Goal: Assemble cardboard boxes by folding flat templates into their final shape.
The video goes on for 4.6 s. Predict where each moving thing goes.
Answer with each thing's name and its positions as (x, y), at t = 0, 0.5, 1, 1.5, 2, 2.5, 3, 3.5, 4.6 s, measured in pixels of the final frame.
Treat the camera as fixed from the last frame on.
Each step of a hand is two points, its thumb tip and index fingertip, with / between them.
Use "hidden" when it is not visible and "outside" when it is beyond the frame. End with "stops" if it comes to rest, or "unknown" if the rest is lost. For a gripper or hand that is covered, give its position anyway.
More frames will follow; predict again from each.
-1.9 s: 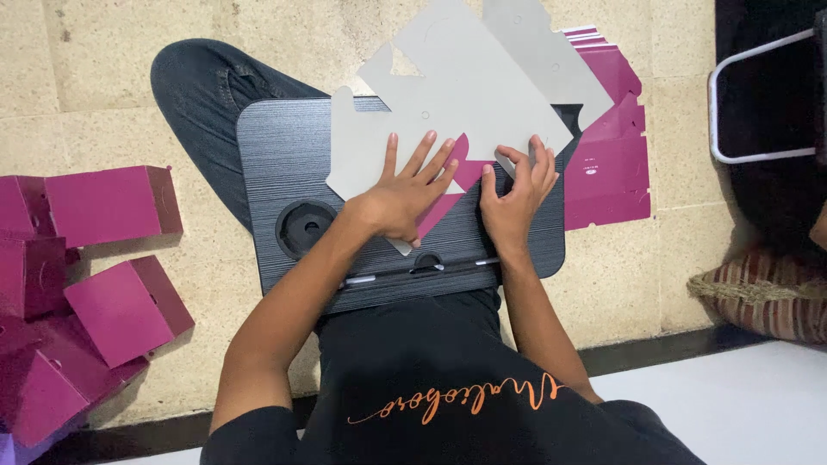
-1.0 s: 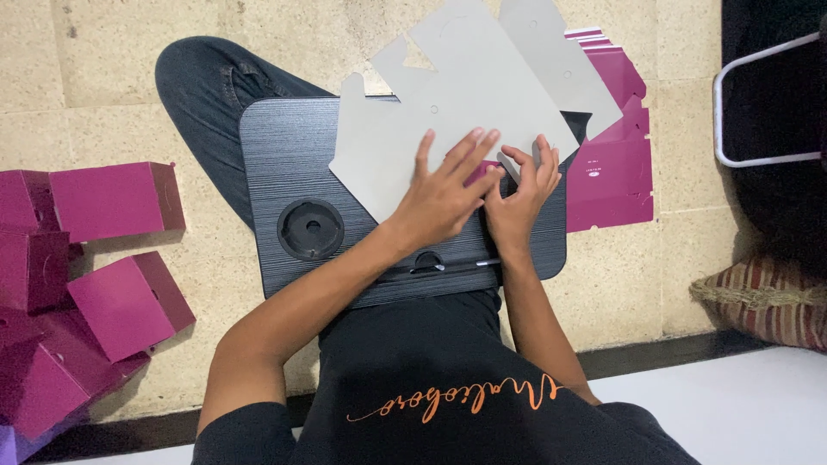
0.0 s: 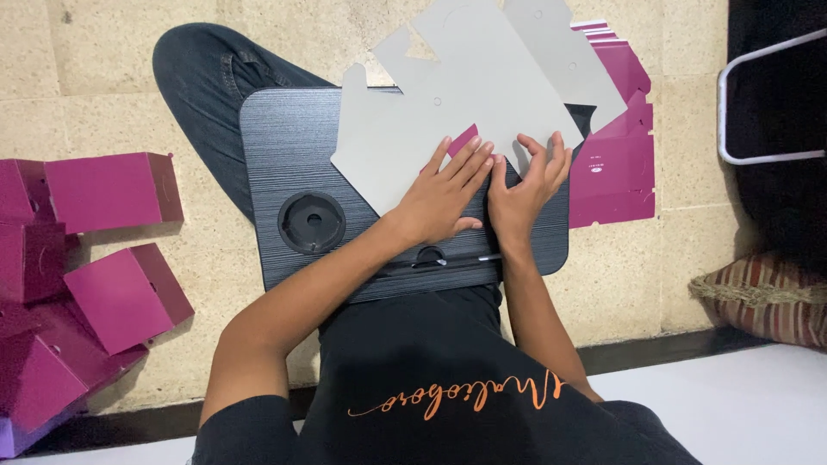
magenta and grey cardboard box template: (468, 99) (466, 101) (468, 97) (468, 94) (468, 94) (469, 98) (451, 90) (446, 97) (429, 112)
left hand: (482, 226)/(493, 161) (481, 203)/(486, 165) (455, 198)/(488, 169) (456, 188)/(497, 160) (454, 197)/(484, 170) (465, 192)/(484, 172) (442, 183)/(473, 146) (459, 170)/(475, 147) (477, 169)/(486, 128)
right hand: (498, 158)/(518, 141) (504, 152)/(518, 142) (515, 153)/(525, 146) (523, 155)/(532, 150) (526, 176)/(566, 147) (531, 159)/(535, 131) (480, 161)/(475, 140) (470, 163)/(484, 143) (497, 133)/(505, 139)

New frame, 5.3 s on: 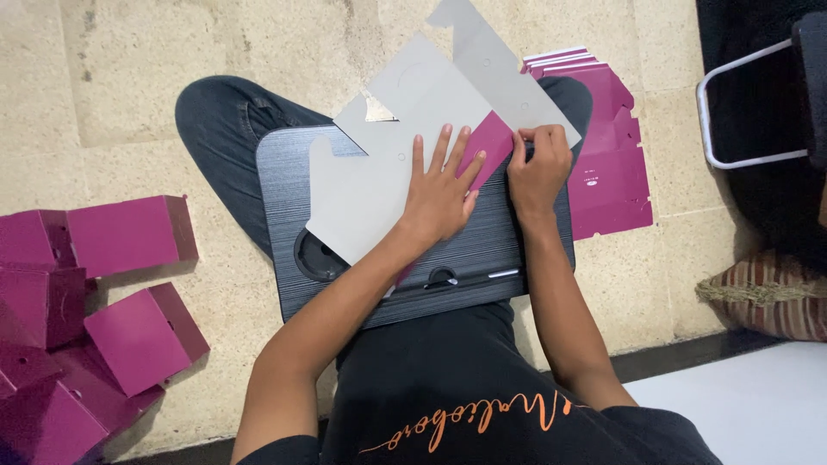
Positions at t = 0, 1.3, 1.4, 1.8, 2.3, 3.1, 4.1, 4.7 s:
magenta and grey cardboard box template: (433, 142) (414, 143) (413, 146) (403, 168) (401, 171) stops
left hand: (478, 193)/(484, 155) (456, 225)/(483, 195) (456, 222)/(483, 195) (469, 211)/(487, 194) (472, 204)/(485, 193) (498, 207)/(506, 167) (496, 220)/(506, 168) (497, 220)/(505, 168)
right hand: (516, 131)/(521, 139) (530, 219)/(529, 193) (529, 214)/(528, 195) (517, 182)/(540, 164) (514, 172)/(529, 158) (512, 169)/(523, 155) (536, 137)/(525, 124) (493, 107)/(489, 100)

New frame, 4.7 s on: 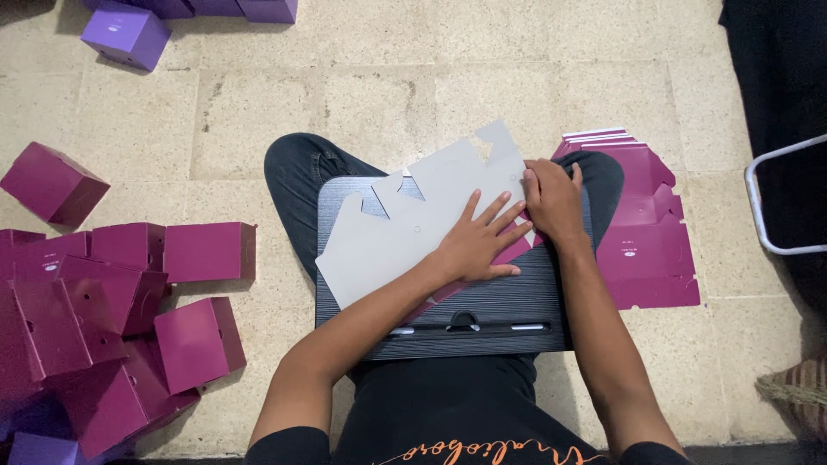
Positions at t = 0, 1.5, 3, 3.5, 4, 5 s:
magenta and grey cardboard box template: (433, 220) (485, 193) (515, 184) stops
left hand: (521, 270)/(533, 224) (502, 287)/(507, 235) (459, 245)/(483, 225) (486, 253)/(477, 204) stops
right hand: (525, 170)/(523, 165) (530, 254)/(546, 264) (509, 259)/(515, 260) (491, 263)/(497, 267) (498, 264)/(509, 267) (519, 231)/(529, 239)

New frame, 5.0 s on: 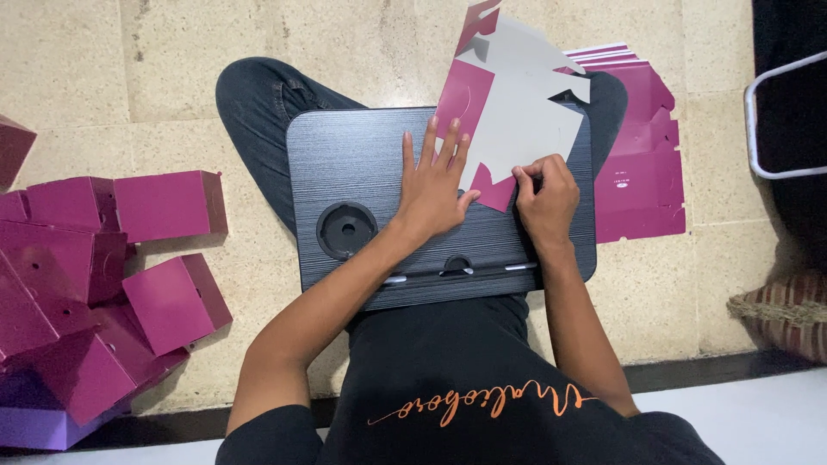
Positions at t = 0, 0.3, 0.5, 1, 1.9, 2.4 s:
magenta and grey cardboard box template: (509, 119) (509, 118) (513, 120) (519, 123) (536, 133) (531, 135)
left hand: (480, 194)/(467, 138) (481, 193)/(467, 137) (480, 194)/(468, 138) (477, 203)/(465, 146) (459, 223)/(479, 176) (500, 223)/(503, 172)
right hand: (516, 167)/(527, 176) (507, 184)/(521, 189) (498, 202)/(516, 186) (521, 186)/(596, 144) (524, 185)/(537, 162) (502, 209)/(503, 194)

